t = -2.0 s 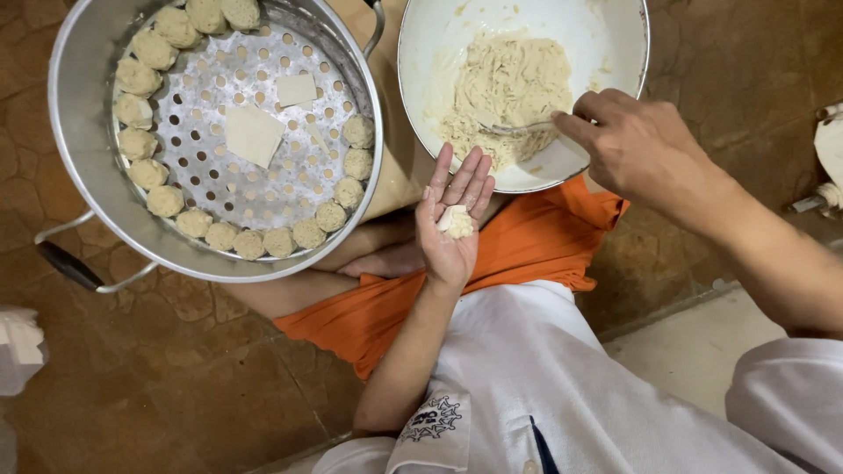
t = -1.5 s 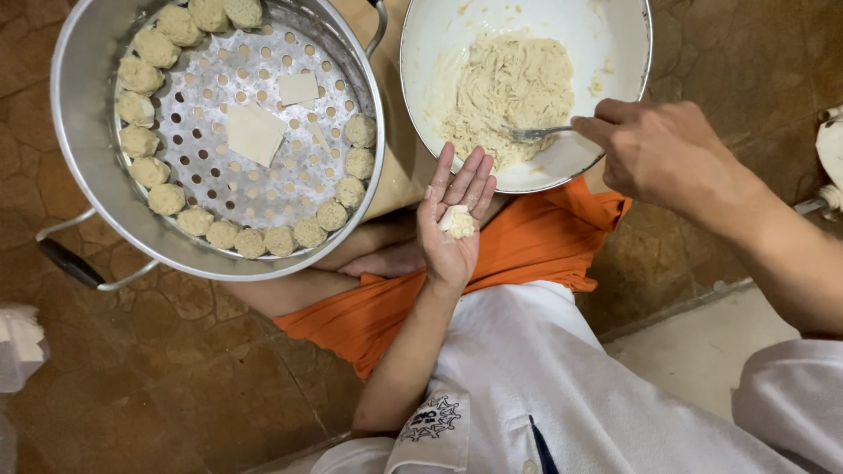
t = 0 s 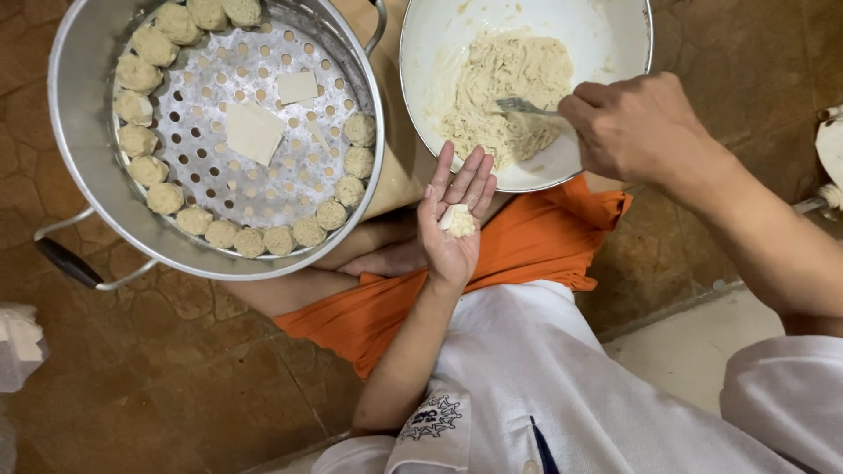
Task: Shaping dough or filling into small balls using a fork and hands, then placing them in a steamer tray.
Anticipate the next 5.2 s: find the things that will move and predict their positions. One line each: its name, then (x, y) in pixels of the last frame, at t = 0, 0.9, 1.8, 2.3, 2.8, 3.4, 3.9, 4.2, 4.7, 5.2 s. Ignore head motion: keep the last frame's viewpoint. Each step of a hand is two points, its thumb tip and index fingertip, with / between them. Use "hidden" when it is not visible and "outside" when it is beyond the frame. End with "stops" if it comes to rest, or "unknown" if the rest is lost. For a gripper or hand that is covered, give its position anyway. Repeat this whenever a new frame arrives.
metal fork: (551, 116) (566, 106) (564, 85) (536, 59) (563, 77) (594, 86) (598, 66) (589, 51) (588, 62) (602, 56)
right hand: (583, 119)/(590, 113) (597, 100)/(595, 94) (601, 85)/(593, 79) (565, 84)/(549, 49) (608, 108)/(581, 68) (640, 113)/(619, 78) (654, 83)/(630, 64) (646, 66)/(625, 44) (618, 58)/(625, 55) (642, 64)/(635, 45)

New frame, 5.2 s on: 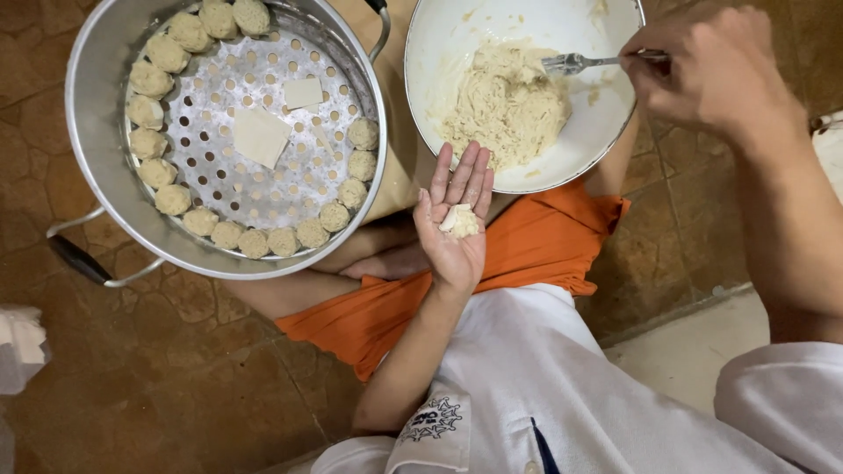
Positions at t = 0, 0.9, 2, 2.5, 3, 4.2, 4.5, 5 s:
metal fork: (601, 61) (530, 178) (517, 187) (509, 193) (504, 194) (506, 201) (511, 211) (515, 209)
small pale dough ball: (460, 221) (446, 221) (430, 229) (427, 229) (420, 229) (419, 230) (418, 233) (420, 237)
left hand: (427, 192)/(450, 145) (409, 182)/(436, 135) (400, 192)/(417, 145) (377, 197)/(405, 145) (351, 211)/(385, 144) (389, 206)/(397, 157) (388, 206)/(383, 162) (384, 207)/(395, 160)
right hand: (639, 68)/(633, 49) (583, 164)/(567, 166) (578, 161)/(549, 171) (575, 184)/(536, 180) (546, 195)/(535, 184) (558, 196)/(532, 190) (583, 206)/(535, 201) (569, 200)/(536, 199)

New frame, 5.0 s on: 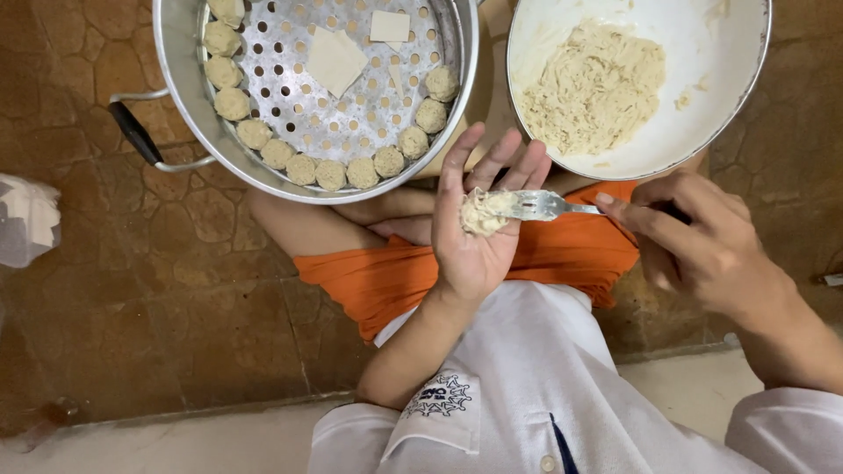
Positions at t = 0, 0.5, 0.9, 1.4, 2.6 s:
metal fork: (580, 208) (572, 213) (571, 208) (573, 213) (600, 195)
right hand: (638, 212)/(608, 202) (634, 228)/(600, 206) (632, 216)/(604, 204) (647, 228)/(607, 209) (682, 233)/(640, 206)

